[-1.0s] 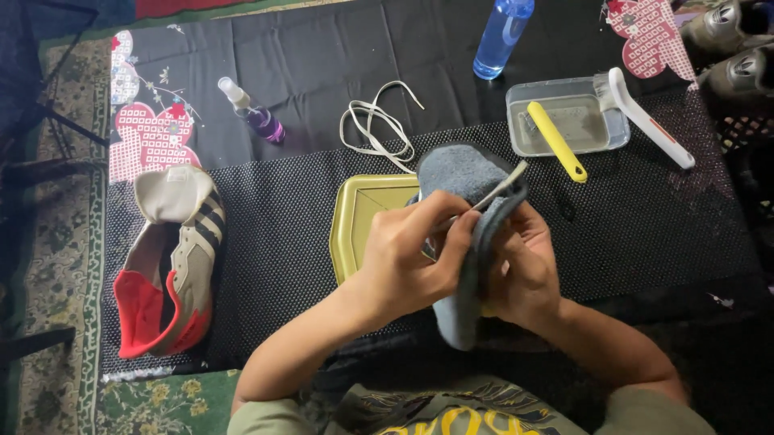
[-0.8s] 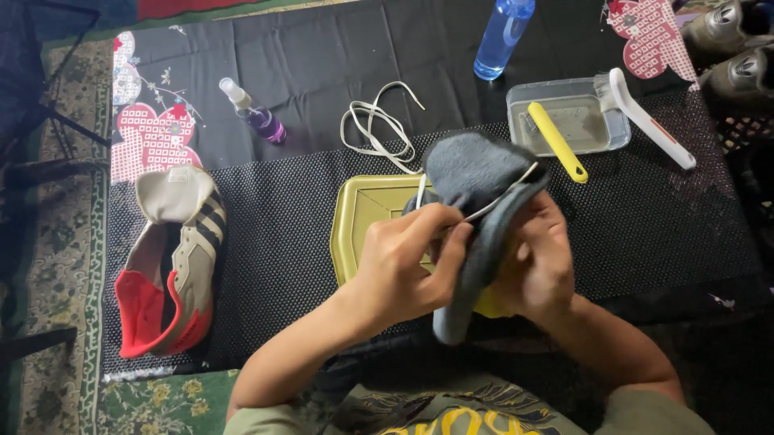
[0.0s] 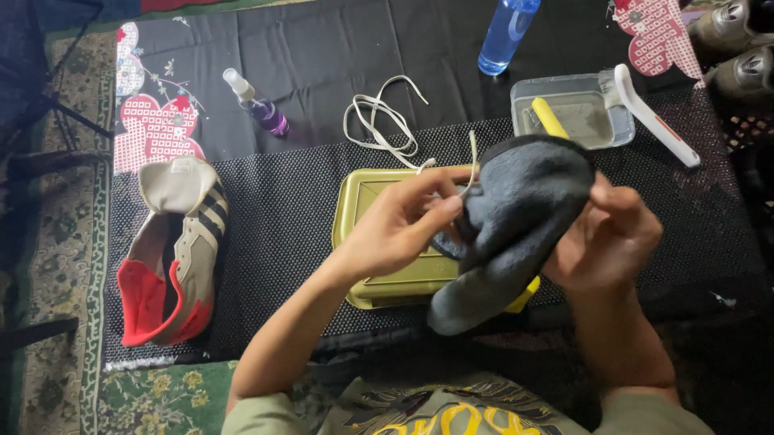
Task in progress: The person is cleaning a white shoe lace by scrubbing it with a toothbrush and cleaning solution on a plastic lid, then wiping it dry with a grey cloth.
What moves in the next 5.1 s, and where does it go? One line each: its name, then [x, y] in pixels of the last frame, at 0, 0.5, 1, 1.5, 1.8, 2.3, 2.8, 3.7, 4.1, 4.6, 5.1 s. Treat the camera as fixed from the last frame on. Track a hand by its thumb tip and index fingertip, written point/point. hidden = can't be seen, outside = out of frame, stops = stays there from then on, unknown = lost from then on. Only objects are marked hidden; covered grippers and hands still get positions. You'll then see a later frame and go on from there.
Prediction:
grey and yellow cloth: [514, 224] [517, 241] [484, 217] [508, 187] [478, 219] [476, 220] [487, 223] [485, 223] [488, 217] [482, 226] [460, 244]
white shoelace: [462, 188] [482, 181] [415, 137] [425, 124] [446, 142] [466, 170] [462, 193] [472, 185] [472, 186] [460, 224] [448, 223]
left hand: [461, 204]/[453, 221] [493, 182]/[477, 196] [429, 131]/[433, 140] [427, 130]/[437, 139] [454, 152]/[457, 160] [466, 180]/[464, 186] [470, 205]/[467, 212] [466, 199]/[466, 210] [470, 221]/[466, 228] [456, 201]/[458, 194] [460, 174]/[463, 175]
right hand: [597, 191]/[563, 163] [627, 148]/[551, 178] [520, 170]/[510, 150] [506, 193]/[493, 143] [459, 208]/[464, 168] [473, 244]/[469, 198] [482, 193]/[477, 168] [483, 208]/[485, 193] [483, 195]/[488, 187] [480, 195]/[489, 194] [464, 199]/[466, 202]

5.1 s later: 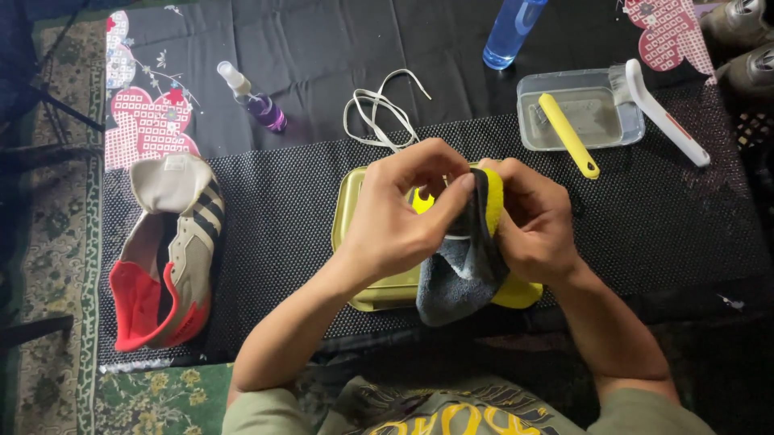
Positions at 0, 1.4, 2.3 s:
white shoelace: [455, 230] [481, 189] hidden
left hand: [468, 178]/[472, 179] [477, 165]/[472, 171] [480, 158]/[459, 181]
right hand: [471, 203]/[473, 206] [497, 215]/[499, 225] [479, 190]/[481, 206]

